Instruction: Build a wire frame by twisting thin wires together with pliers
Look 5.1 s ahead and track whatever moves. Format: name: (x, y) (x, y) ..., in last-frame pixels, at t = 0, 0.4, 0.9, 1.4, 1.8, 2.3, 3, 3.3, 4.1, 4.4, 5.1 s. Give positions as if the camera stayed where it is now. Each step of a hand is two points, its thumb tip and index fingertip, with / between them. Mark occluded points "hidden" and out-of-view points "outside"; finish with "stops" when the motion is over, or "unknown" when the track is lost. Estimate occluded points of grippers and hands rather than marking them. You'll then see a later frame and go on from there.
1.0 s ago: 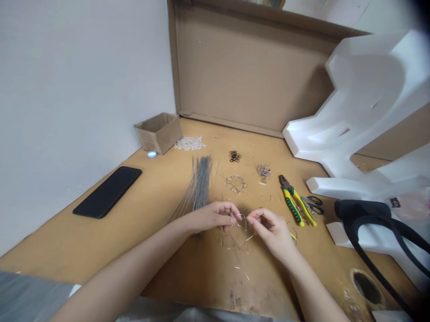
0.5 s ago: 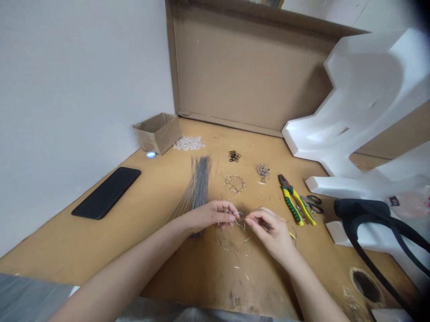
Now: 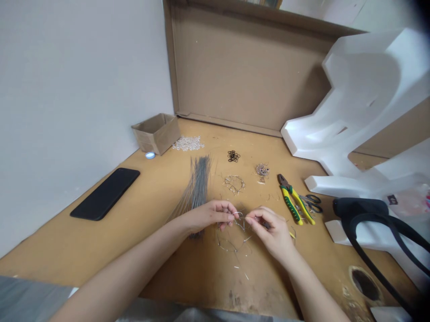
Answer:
thin beaded wire loop frame: (233, 233) (241, 222) (241, 226) (241, 226) (241, 226) (241, 231) (242, 230) (240, 231) (234, 235) stops
left hand: (236, 218)/(238, 219) (232, 206)/(234, 207) (235, 211)/(238, 213) (234, 209)/(238, 212) (234, 209)/(238, 211) (237, 216)/(240, 217) (236, 212)/(241, 218) (237, 214)/(242, 219) (238, 215)/(241, 222) (240, 223)/(241, 225) (241, 227)/(239, 228)
right hand: (249, 218)/(248, 222) (258, 212)/(257, 215) (267, 211)/(266, 216) (262, 217)/(261, 220) (263, 218)/(262, 221) (266, 217)/(265, 221) (263, 222)/(263, 224) (252, 221)/(253, 222) (245, 225)/(242, 225) (246, 222)/(245, 224) (246, 219)/(245, 223)

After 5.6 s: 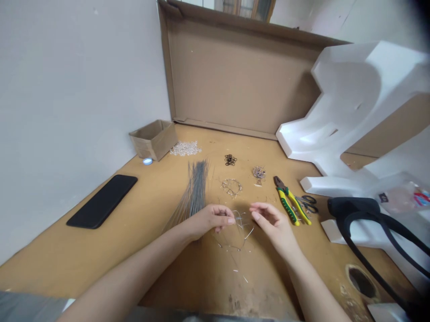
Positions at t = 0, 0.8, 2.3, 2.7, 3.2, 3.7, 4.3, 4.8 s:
thin beaded wire loop frame: (237, 232) (236, 230) (235, 240) (238, 236) (235, 238) (232, 241) (236, 238) (236, 238)
left hand: (235, 221)/(233, 223) (234, 217)/(232, 219) (237, 226)/(235, 228) (240, 226)/(236, 227) (241, 227)/(235, 228) (239, 232)/(235, 233) (239, 225)/(236, 226) (239, 225)/(236, 227)
right hand: (254, 214)/(251, 207) (244, 227)/(244, 230) (248, 221)/(246, 220) (250, 223)/(249, 224) (250, 222)/(247, 223) (247, 225)/(245, 226) (250, 228)/(250, 227) (249, 227)/(250, 225)

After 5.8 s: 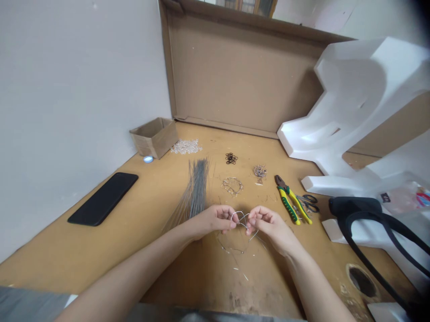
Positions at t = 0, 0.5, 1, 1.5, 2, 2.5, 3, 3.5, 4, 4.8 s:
right hand: (251, 220)/(251, 219) (250, 220)/(251, 220) (243, 224)/(244, 227) (242, 220)/(244, 227) (242, 224)/(242, 231) (242, 219)/(242, 223) (242, 219)/(242, 226) (242, 222)/(243, 229) (243, 222)/(243, 229) (243, 225)/(243, 232)

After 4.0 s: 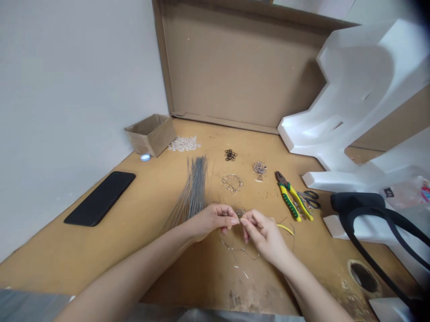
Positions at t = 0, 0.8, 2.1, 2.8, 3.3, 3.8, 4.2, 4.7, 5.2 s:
thin beaded wire loop frame: (236, 235) (235, 236) (235, 229) (235, 229) (235, 228) (237, 227) (236, 232) (231, 245) (230, 245)
left hand: (238, 221)/(236, 223) (240, 221)/(235, 224) (238, 220)/(238, 209) (237, 210)/(237, 219) (234, 212)/(237, 211) (231, 212)/(238, 210) (228, 221)/(243, 213) (241, 228)/(236, 223) (241, 227)/(240, 229)
right hand: (243, 220)/(243, 228) (242, 224)/(243, 230) (247, 212)/(247, 224) (243, 226)/(244, 222) (249, 218)/(244, 221) (249, 216)/(244, 213) (246, 214)/(241, 213) (237, 220)/(240, 219) (239, 222)/(241, 221)

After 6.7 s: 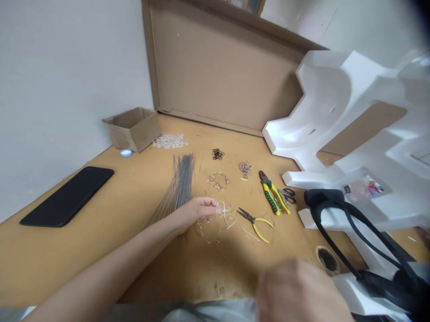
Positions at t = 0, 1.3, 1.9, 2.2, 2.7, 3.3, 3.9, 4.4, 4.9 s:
thin beaded wire loop frame: (215, 224) (208, 222) (209, 223) (208, 222) (210, 222) (209, 231) (206, 232) (211, 229) (214, 227)
yellow-handled needle-nose pliers: (255, 223) (244, 220) (245, 222) (245, 221) (244, 220) (245, 228) (241, 226) (247, 227) (246, 231)
left hand: (222, 210)/(217, 214) (219, 208)/(215, 211) (221, 210)/(216, 213) (221, 209)/(217, 213) (219, 205)/(216, 210) (221, 222)/(216, 227) (219, 220)/(215, 225) (221, 219)/(217, 223) (225, 216)/(216, 221)
right hand: (266, 306)/(256, 305) (250, 225)/(248, 212) (260, 223)/(248, 214) (262, 220)/(250, 214) (252, 221)/(250, 212) (255, 228)/(250, 223) (262, 223)/(246, 218) (248, 232)/(249, 225) (244, 240)/(245, 241)

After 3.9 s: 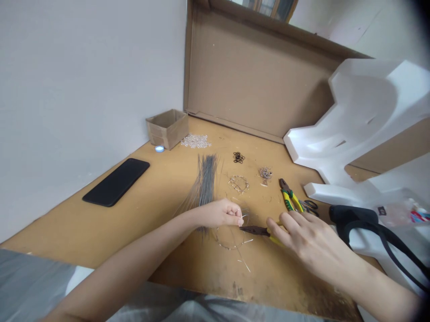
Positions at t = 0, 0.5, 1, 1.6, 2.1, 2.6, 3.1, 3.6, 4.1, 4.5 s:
thin beaded wire loop frame: (232, 233) (237, 230) (240, 229) (241, 236) (240, 238) stops
yellow-handled needle-nose pliers: (267, 233) (271, 234) (270, 238) (280, 241) (275, 244) (277, 247) (285, 243) (278, 248) stops
left hand: (246, 223)/(240, 227) (248, 223)/(242, 225) (251, 220)/(241, 224) (251, 226)/(245, 230) (250, 224)/(246, 236) (249, 227)/(240, 239) stops
right hand: (289, 232)/(272, 225) (273, 239)/(273, 233) (269, 246)/(268, 248) (285, 254)/(281, 235) (278, 255)/(274, 235) (278, 261)/(274, 242) (288, 254)/(284, 240) (285, 259)/(280, 243) (283, 260)/(278, 244) (281, 264)/(278, 246)

